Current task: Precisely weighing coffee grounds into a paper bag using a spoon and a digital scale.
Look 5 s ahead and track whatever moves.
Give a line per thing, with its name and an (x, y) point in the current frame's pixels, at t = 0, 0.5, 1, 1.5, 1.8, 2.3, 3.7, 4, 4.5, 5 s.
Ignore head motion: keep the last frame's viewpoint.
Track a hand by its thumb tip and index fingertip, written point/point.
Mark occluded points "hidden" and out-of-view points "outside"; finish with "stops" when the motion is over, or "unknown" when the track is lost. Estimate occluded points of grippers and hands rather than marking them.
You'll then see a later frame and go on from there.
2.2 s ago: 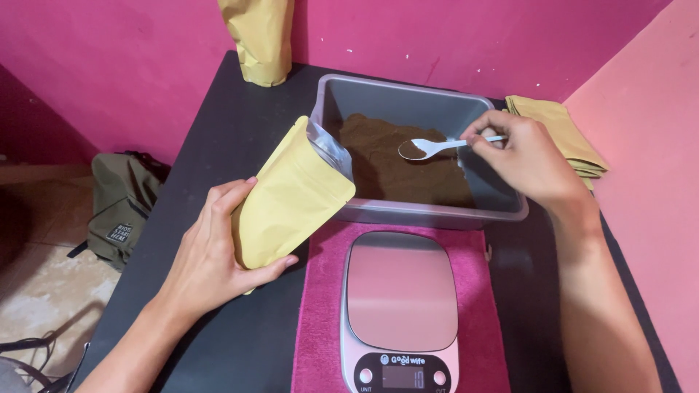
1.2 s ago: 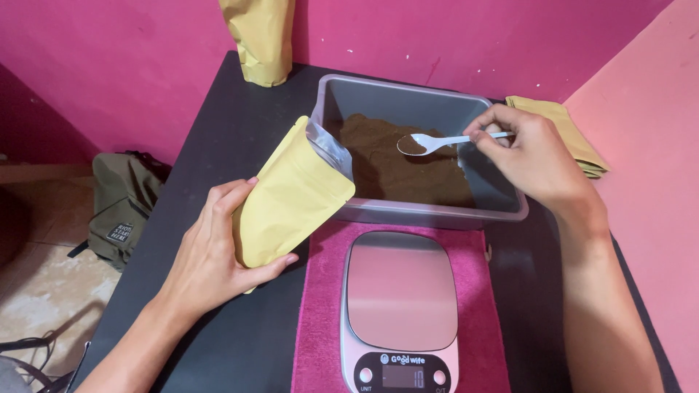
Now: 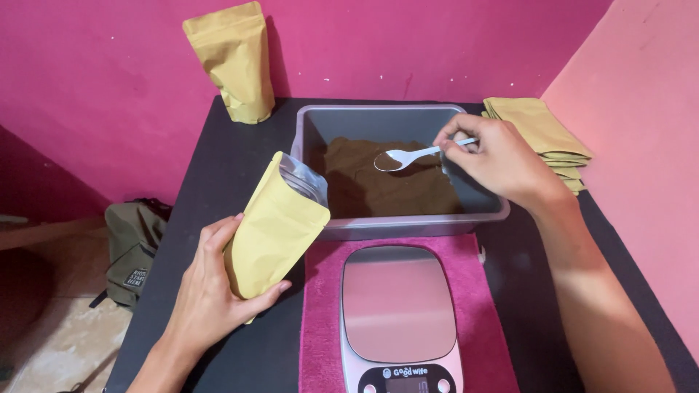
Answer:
open yellow paper pouch: (276, 228) (277, 226) (288, 235) (296, 241) (287, 235) (252, 254) (234, 245) (228, 266) (401, 287) (416, 270)
white plastic spoon: (423, 152) (417, 153) (414, 152) (375, 189) (352, 200) (411, 174) (321, 209) stops
left hand: (287, 291)/(238, 218) (287, 291)/(239, 218) (289, 295)/(246, 228) (298, 302)/(261, 232) (295, 301)/(250, 229) (248, 287)/(219, 228) (195, 267)/(195, 250) (164, 268)/(171, 275) (341, 300)/(352, 303) (374, 296)/(387, 275)
right hand: (444, 144)/(439, 154) (438, 144)/(435, 154) (437, 141)/(436, 151) (401, 187)/(391, 186) (364, 208)/(344, 201) (430, 175)/(418, 175) (333, 224)/(325, 187) (418, 265)/(409, 257) (465, 320)/(457, 311) (464, 286)/(464, 273)

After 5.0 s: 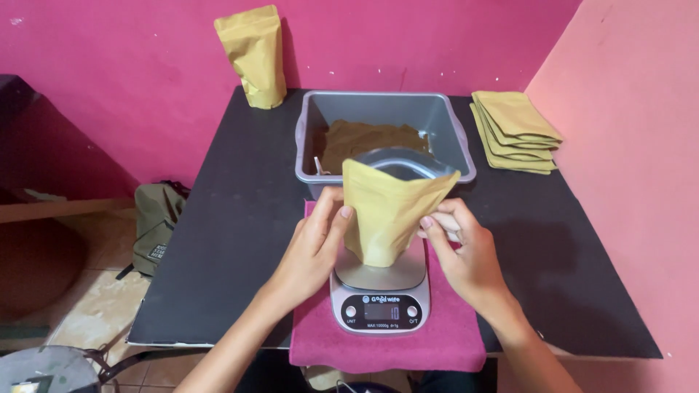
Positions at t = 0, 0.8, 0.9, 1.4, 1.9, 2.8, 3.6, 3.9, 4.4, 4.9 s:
open yellow paper pouch: (390, 210) (393, 202) (393, 202) (393, 202) (393, 202) (393, 202) (393, 202) (393, 202) (371, 205) (232, 236)
left hand: (349, 209)/(362, 200) (296, 280)/(306, 272) (298, 281)/(306, 273) (303, 282)/(307, 274) (302, 282)/(307, 275) (304, 282)/(306, 276) (304, 282)/(306, 275) (306, 268)/(311, 262) (320, 228)/(325, 226) (195, 265)/(199, 255)
right hand: (428, 222)/(429, 213) (443, 267)/(438, 259) (443, 267)/(438, 260) (443, 270)/(437, 262) (443, 270)/(437, 263) (443, 270)/(437, 263) (443, 271)/(437, 263) (446, 260)/(438, 246) (394, 225)/(387, 210) (274, 251)/(275, 239)

